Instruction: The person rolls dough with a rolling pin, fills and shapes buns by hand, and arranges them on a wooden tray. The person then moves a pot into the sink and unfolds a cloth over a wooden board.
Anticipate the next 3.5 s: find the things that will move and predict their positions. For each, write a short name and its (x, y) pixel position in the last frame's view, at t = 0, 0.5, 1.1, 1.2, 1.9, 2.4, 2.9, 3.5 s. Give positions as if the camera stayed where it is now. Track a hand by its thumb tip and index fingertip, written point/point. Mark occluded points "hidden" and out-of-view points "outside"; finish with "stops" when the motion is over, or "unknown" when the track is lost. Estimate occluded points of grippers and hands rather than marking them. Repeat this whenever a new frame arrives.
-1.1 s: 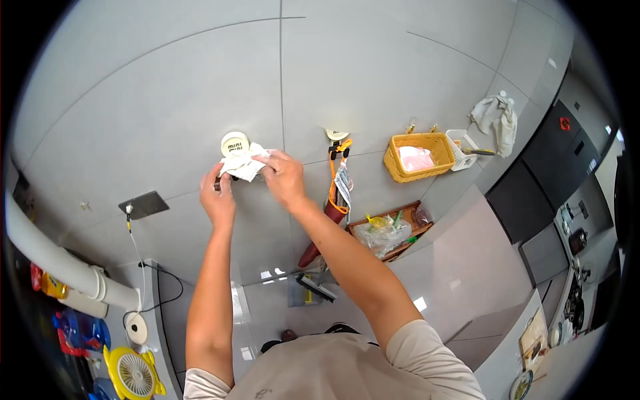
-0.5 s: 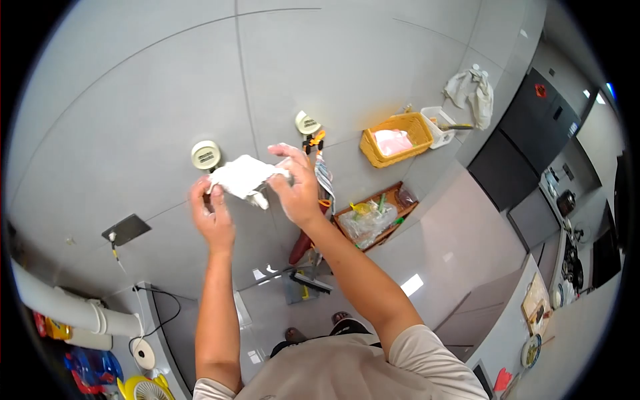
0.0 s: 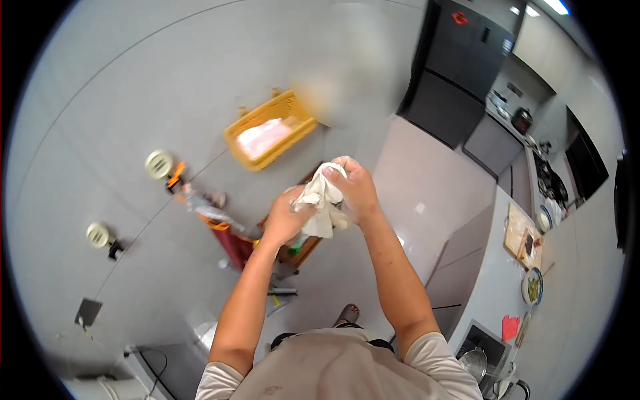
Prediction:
white cloth: (323, 202) (457, 183) (517, 206) (539, 194) (488, 349) outside outside outside
left hand: (312, 206)/(314, 193) (452, 168)/(452, 159) (510, 179)/(515, 180) (536, 170)/(544, 169) (504, 328)/(504, 330) outside unknown
right hand: (327, 169)/(328, 171) (477, 162)/(473, 166) (541, 226)/(540, 228) (555, 231)/(555, 231) (467, 399)/(465, 396) outside unknown

